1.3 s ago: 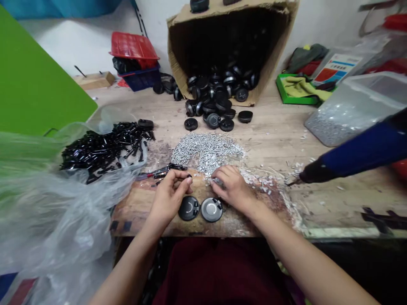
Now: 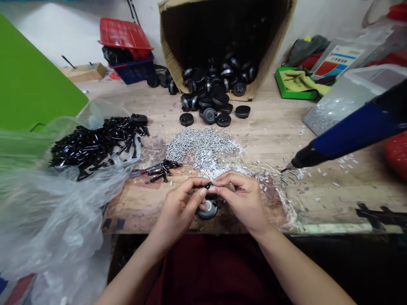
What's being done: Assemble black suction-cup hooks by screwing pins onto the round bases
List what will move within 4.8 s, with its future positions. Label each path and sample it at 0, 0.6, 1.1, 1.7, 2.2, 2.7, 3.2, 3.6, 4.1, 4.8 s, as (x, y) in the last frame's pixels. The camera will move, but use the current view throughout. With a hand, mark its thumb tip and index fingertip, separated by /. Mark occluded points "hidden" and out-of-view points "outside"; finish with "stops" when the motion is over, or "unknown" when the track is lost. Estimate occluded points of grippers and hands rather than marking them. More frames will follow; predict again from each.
round black suction-cup base: (207, 208) (210, 208) (216, 206) (214, 205) (213, 204) (223, 211) (222, 212) (218, 199) (214, 196) (212, 196)
glossy black hook pin: (207, 186) (205, 204) (217, 206) (219, 205) (218, 204) (218, 200) (217, 200) (213, 190) (219, 188) (218, 189)
left hand: (208, 191)/(208, 185) (205, 206)/(208, 201) (215, 210)/(218, 205) (211, 217)/(221, 205) (212, 215)/(219, 210) (213, 209)/(216, 200) (212, 209)/(217, 201) (209, 202)/(210, 192) (181, 160)/(183, 160) (185, 154)/(188, 156)
right hand: (211, 188)/(215, 189) (219, 204)/(206, 196) (221, 207)/(215, 202) (221, 207)/(214, 202) (222, 207)/(215, 203) (212, 231)/(221, 193) (212, 230)/(219, 195) (213, 214)/(217, 184) (220, 194)/(218, 182) (219, 196)/(216, 185)

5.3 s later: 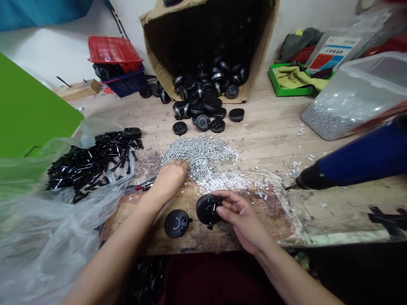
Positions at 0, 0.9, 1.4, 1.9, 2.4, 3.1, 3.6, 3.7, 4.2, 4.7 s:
round black suction-cup base: (209, 209) (213, 221) (215, 224) (215, 223) (210, 218) (162, 208) (157, 209) (157, 209) (178, 215) (213, 225)
glossy black hook pin: (216, 201) (215, 208) (217, 211) (217, 210) (188, 206) (151, 201) (148, 202) (148, 202) (169, 209) (205, 216)
left hand: (188, 171)/(188, 175) (203, 212)/(208, 211) (206, 218)/(212, 217) (205, 226)/(217, 215) (219, 229)/(209, 199) (160, 203)/(166, 200) (159, 206)/(163, 198) (160, 206)/(164, 197) (190, 218)/(179, 196) (224, 230)/(214, 204)
right hand: (217, 209)/(215, 195) (219, 218)/(215, 201) (220, 220)/(214, 204) (217, 218)/(216, 201) (212, 215)/(213, 200) (180, 163)/(180, 167) (177, 165)/(174, 170) (168, 181)/(166, 186) (183, 207)/(185, 212) (223, 214)/(217, 212)

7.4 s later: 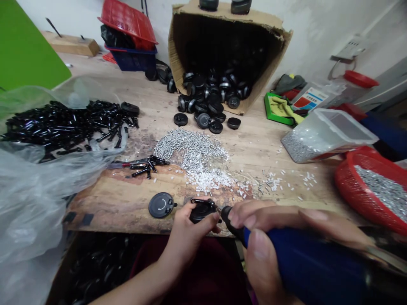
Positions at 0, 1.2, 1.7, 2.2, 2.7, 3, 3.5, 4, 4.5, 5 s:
round black suction-cup base: (203, 212) (202, 216) (204, 212) (201, 213) (145, 215) (91, 198) (95, 193) (99, 189) stops
glossy black hook pin: (200, 202) (201, 206) (203, 203) (194, 199) (130, 209) (119, 203) (103, 194) (91, 187) stops
glossy black hook pin: hidden hidden hidden hidden hidden hidden hidden hidden (169, 155) (191, 183)
blue and black electric screwdriver: hidden (286, 243) (332, 205) (299, 145) stops
left hand: (219, 213)/(212, 208) (219, 217)/(212, 215) (222, 215)/(213, 207) (192, 197)/(202, 192) (139, 208)/(148, 199) (97, 195)/(102, 184) (117, 179)/(116, 169) (167, 163)/(167, 166) (173, 158)/(176, 156) (197, 181)/(196, 176)
right hand: (248, 230)/(284, 217) (242, 229)/(271, 219) (282, 188)/(324, 157) (209, 225)/(228, 194) (139, 234)/(142, 202) (105, 204)/(102, 193) (147, 184)/(144, 177) (213, 172)/(210, 175) (213, 170)/(210, 173) (202, 182)/(203, 179)

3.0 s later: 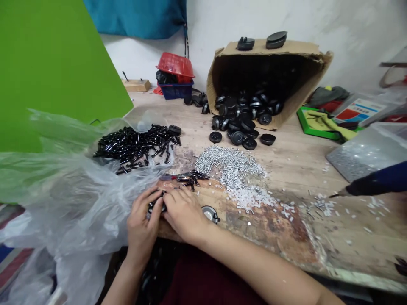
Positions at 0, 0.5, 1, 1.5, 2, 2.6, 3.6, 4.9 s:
glossy black hook pin: (184, 211) (166, 202) (154, 195) stops
glossy black hook pin: hidden hidden hidden (215, 170) (242, 199) (245, 197) (238, 194) (219, 215)
left hand: (162, 202)/(164, 193) (176, 190)/(175, 181) (210, 177)/(209, 180) (219, 174)/(220, 171) (249, 197)/(245, 192) (242, 201)/(242, 196) (239, 196)/(235, 198) (214, 221)/(216, 221)
right hand: (166, 211)/(163, 200) (200, 196)/(196, 189) (253, 189)/(250, 191) (255, 187)/(251, 189) (253, 199)/(254, 196) (250, 200)/(249, 199) (242, 196)/(241, 194) (219, 218)/(214, 216)

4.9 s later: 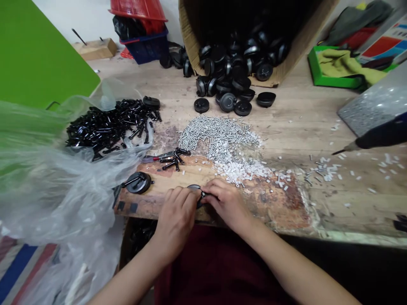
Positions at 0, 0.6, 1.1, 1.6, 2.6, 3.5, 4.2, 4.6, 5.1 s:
round black suction-cup base: (196, 195) (195, 196) (200, 198) (210, 212) (224, 203) (240, 200) (232, 195) (228, 197) (232, 192)
glossy black hook pin: (203, 194) (201, 194) (199, 192) (203, 199) (219, 193) (248, 193) (241, 187) (238, 190) (240, 183)
left hand: (197, 201)/(200, 200) (195, 200)/(198, 204) (196, 199)/(200, 196) (199, 205)/(202, 200) (211, 208)/(216, 198) (215, 169)/(216, 170) (205, 150)/(208, 152) (205, 149)/(207, 151) (208, 148)/(206, 151)
right hand: (203, 196)/(198, 195) (203, 196)/(199, 196) (206, 201)/(203, 186) (203, 233)/(205, 195) (222, 218)/(219, 189) (248, 197)/(243, 189) (242, 194)/(238, 186) (237, 195)/(234, 188) (242, 189)/(241, 182)

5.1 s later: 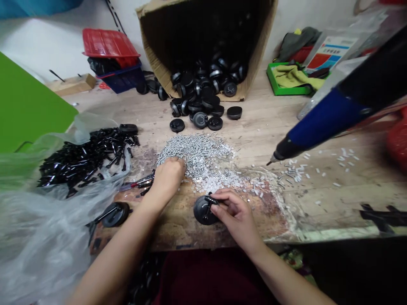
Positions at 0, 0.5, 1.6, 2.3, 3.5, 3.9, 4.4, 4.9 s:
round black suction-cup base: (206, 210) (209, 207) (212, 217) (211, 213) (168, 206) (167, 204) (164, 206) (179, 215)
glossy black hook pin: (212, 201) (219, 198) (215, 208) (214, 203) (160, 194) (161, 193) (159, 194) (170, 200)
left hand: (184, 167)/(184, 170) (198, 185)/(197, 183) (204, 208)/(206, 209) (203, 219)/(210, 206) (173, 205)/(175, 199) (173, 203)/(174, 198) (169, 206)/(171, 196) (193, 219)/(184, 195)
right hand: (214, 207)/(213, 200) (219, 205)/(220, 197) (221, 214)/(214, 207) (219, 208)/(215, 201) (184, 165)/(186, 168) (186, 157)/(186, 159) (170, 180)/(172, 180) (180, 205)/(184, 207)

